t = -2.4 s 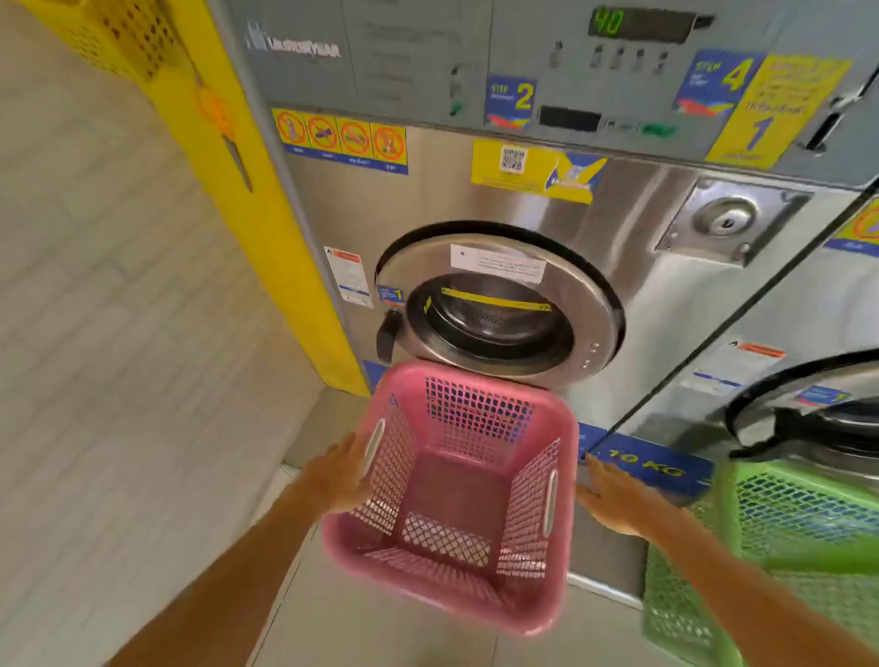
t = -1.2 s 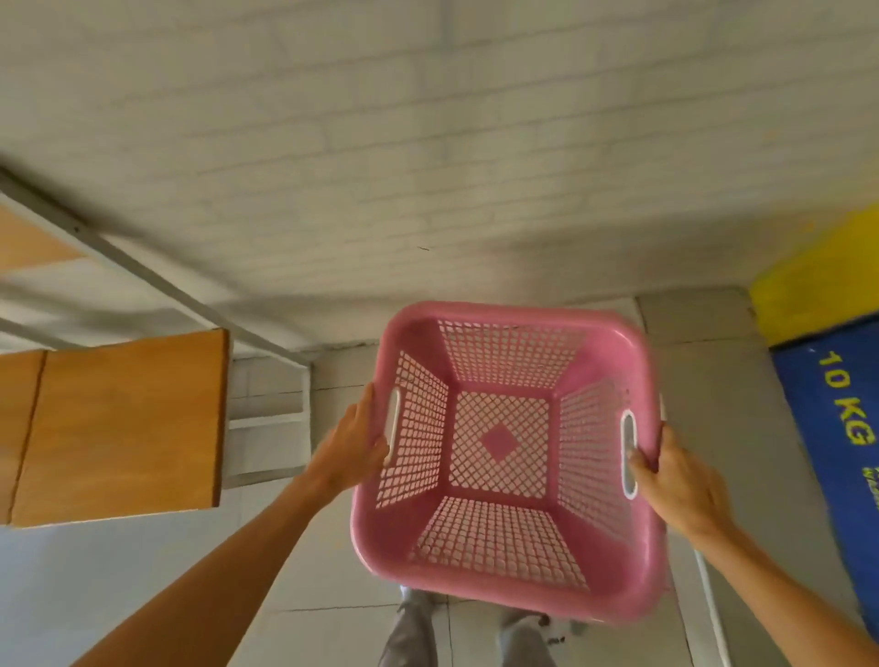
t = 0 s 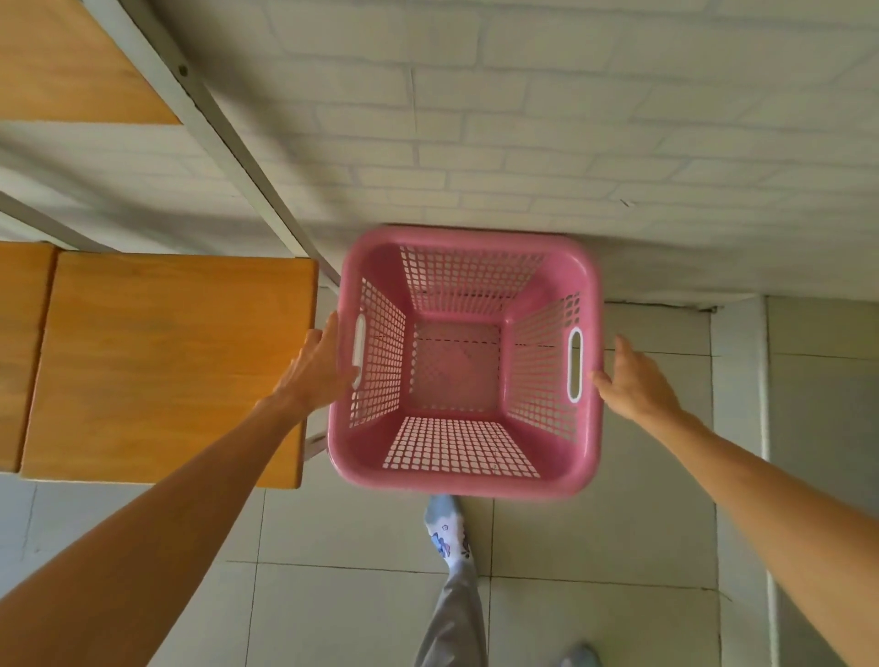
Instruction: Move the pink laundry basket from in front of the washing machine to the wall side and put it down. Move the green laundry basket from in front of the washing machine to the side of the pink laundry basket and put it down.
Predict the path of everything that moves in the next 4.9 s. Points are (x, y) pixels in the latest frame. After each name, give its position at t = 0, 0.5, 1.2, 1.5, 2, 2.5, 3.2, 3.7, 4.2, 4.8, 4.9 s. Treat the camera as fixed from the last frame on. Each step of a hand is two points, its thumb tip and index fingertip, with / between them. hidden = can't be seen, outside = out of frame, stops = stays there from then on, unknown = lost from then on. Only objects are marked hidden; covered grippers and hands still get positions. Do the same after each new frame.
pink laundry basket: (464, 360) (439, 356) stops
green laundry basket: outside outside outside outside outside outside (836, 505) (759, 398) (750, 379) (767, 378) (767, 378)
left hand: (366, 370)/(349, 311) (486, 450)/(464, 357) outside outside outside outside (702, 519)/(694, 424) (650, 419)/(643, 348) (657, 398)/(645, 334) (607, 391)/(567, 334) (555, 396)/(513, 344)
right hand: (589, 370)/(608, 350) (736, 463)/(761, 427) outside outside outside outside outside outside outside (787, 372)/(812, 340) (752, 370)/(777, 336)

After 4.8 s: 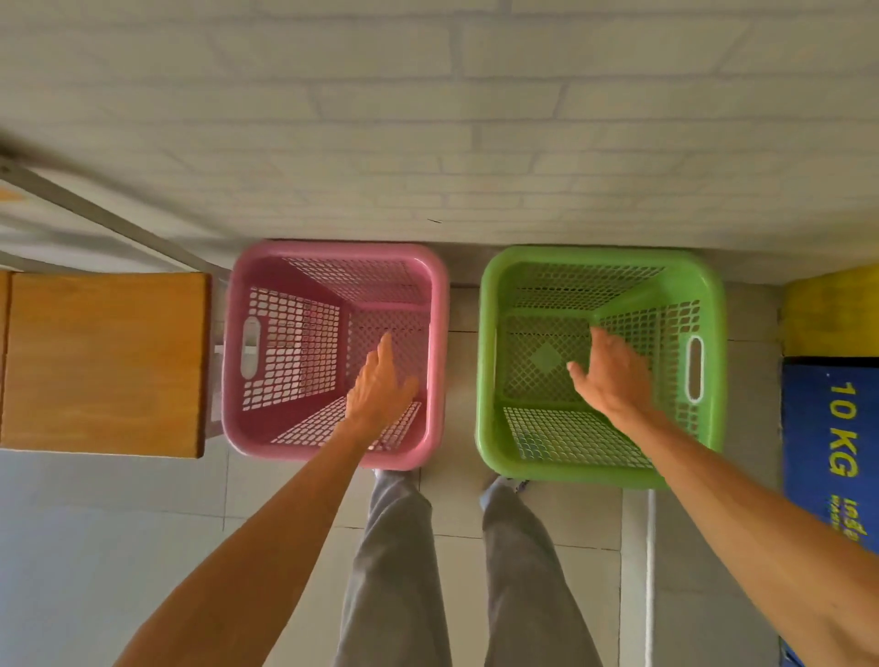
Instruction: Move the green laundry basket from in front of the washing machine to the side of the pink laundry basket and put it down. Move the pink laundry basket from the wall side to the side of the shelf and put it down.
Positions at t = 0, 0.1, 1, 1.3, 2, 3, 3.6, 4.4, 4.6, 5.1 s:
pink laundry basket: (336, 352) (336, 352) (342, 345) (334, 381) outside outside outside outside outside outside
left hand: (416, 380)/(387, 332) (377, 383)/(346, 341) (243, 343)/(216, 311) (205, 385)/(182, 337) outside outside outside outside outside outside
right hand: (568, 361)/(597, 333) (535, 360)/(563, 330) (426, 377)/(447, 323) (428, 421)/(449, 356) outside outside outside outside outside outside

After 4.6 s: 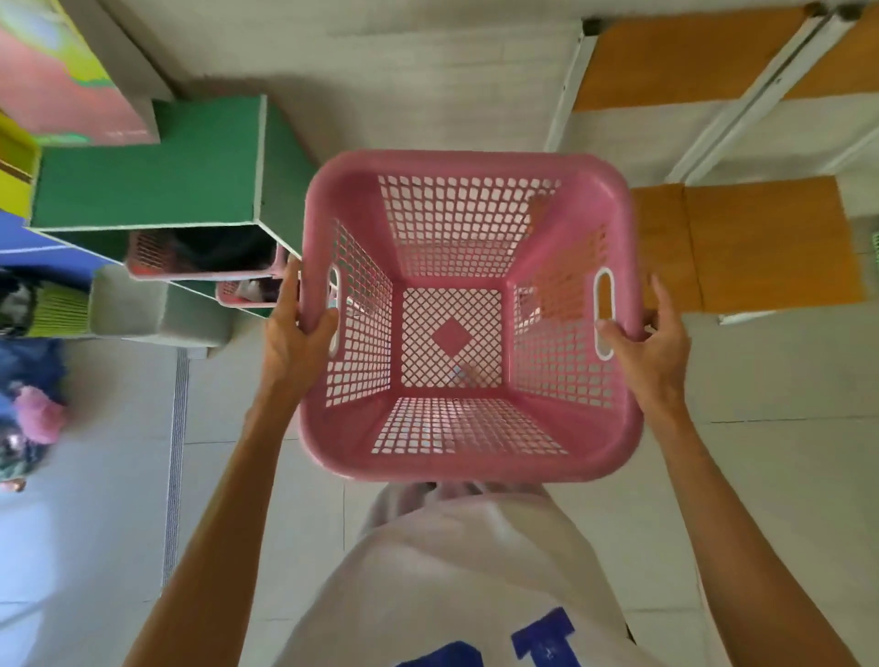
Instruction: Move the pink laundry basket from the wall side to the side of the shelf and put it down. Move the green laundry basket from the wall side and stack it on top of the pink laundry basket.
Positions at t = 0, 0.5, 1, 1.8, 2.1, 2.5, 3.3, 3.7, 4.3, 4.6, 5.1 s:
pink laundry basket: (467, 319) (440, 300) (436, 281) (429, 259) stops
left hand: (329, 310)/(292, 257) (352, 284)/(349, 271) (362, 270)/(358, 251) (367, 237)/(353, 218) (366, 239)/(343, 217) (366, 296)/(331, 258) (716, 422)/(681, 348) outside outside outside outside
right hand: (603, 315)/(650, 271) (508, 264)/(512, 268) (494, 259)/(497, 258) (468, 234)/(482, 229) (461, 230)/(484, 232) (495, 267)/(519, 273) outside outside outside outside outside

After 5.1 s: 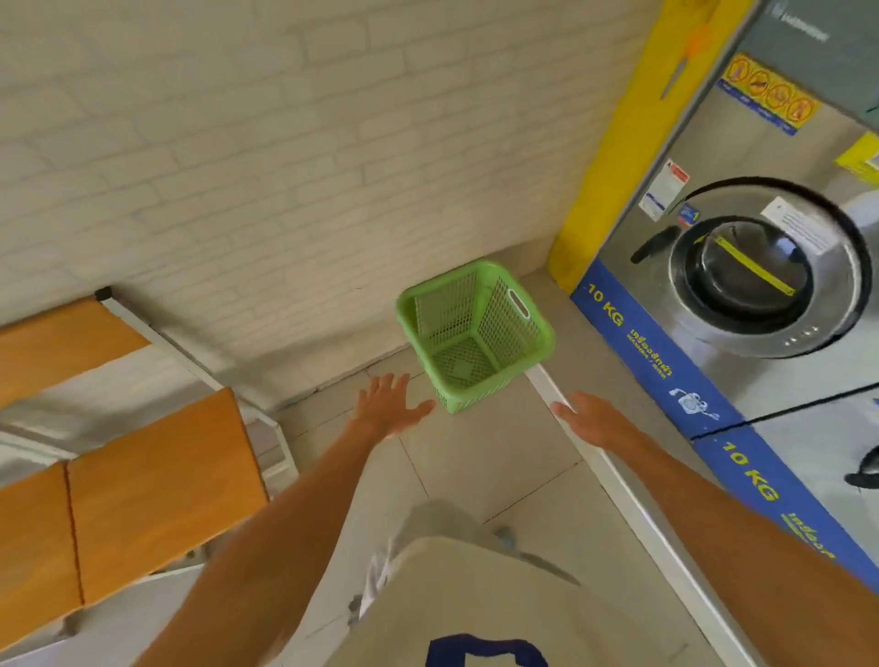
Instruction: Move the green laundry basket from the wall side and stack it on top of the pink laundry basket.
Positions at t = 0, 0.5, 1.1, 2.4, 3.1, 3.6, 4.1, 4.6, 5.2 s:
green laundry basket: (474, 334) (474, 334) (468, 351) (404, 409) outside outside outside outside outside
left hand: (432, 401)/(405, 373) (464, 350)/(430, 338) (466, 357)/(438, 348) (432, 472)/(379, 500) outside unknown
right hand: (554, 407)/(572, 400) (553, 317)/(559, 308) (528, 300)/(535, 290) (446, 252)/(420, 245) outside outside outside unknown

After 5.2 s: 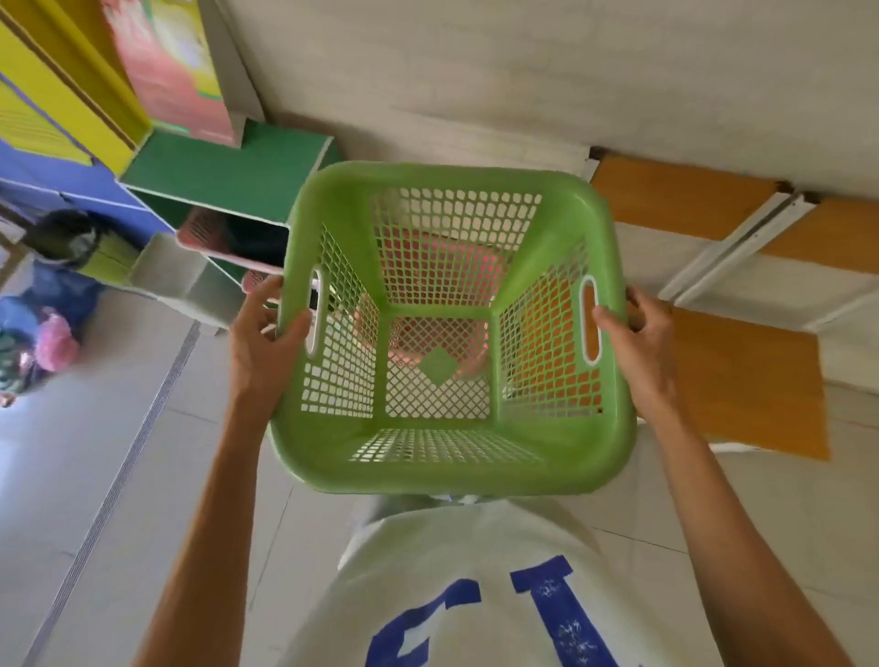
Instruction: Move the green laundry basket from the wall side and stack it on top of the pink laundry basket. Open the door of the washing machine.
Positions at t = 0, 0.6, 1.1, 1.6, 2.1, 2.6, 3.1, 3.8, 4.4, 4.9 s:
green laundry basket: (450, 330) (412, 211) (429, 234) (435, 284) (435, 289) stops
left hand: (305, 313)/(285, 273) (296, 171)/(297, 131) (336, 215)/(336, 185) (368, 283)/(364, 261) (379, 289)/(368, 262) (376, 254)/(362, 236) (343, 248)/(334, 220) (370, 289)/(373, 242) (633, 450)/(647, 386) outside
right hand: (596, 312)/(600, 291) (510, 205)/(528, 206) (504, 239)/(516, 238) (483, 299)/(495, 291) (474, 311)/(503, 297) (444, 280)/(466, 280) (439, 264)/(468, 268) (501, 334)/(541, 330) (809, 622)/(827, 627) outside

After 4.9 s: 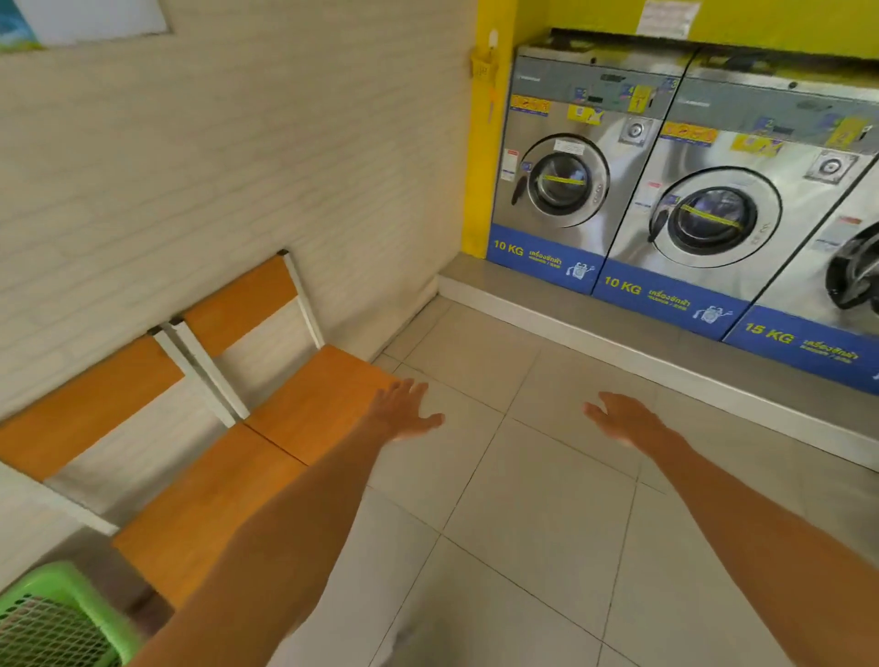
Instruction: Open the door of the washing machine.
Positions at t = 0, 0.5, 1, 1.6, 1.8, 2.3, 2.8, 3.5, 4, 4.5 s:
round washing machine door: (714, 217) (714, 217) (714, 217) (714, 217) (714, 217) (714, 217) (722, 218) (721, 224) (721, 232) (729, 244)
left hand: (444, 415)/(425, 381) (534, 289)/(519, 270) (583, 226)/(569, 214) (651, 163)/(641, 150) (674, 124)/(668, 108) (704, 87)/(703, 70) (702, 96)/(697, 74) (699, 98)/(694, 78) (681, 116)/(690, 92) (674, 147)/(681, 129)
right hand: (584, 404)/(602, 395) (641, 303)/(656, 303) (664, 245)/(675, 246) (699, 202)/(707, 201) (699, 186)/(707, 186) (682, 191)/(689, 195) (671, 205)/(673, 214) (665, 215)/(667, 219) (677, 235)/(679, 237) (712, 258)/(713, 260)

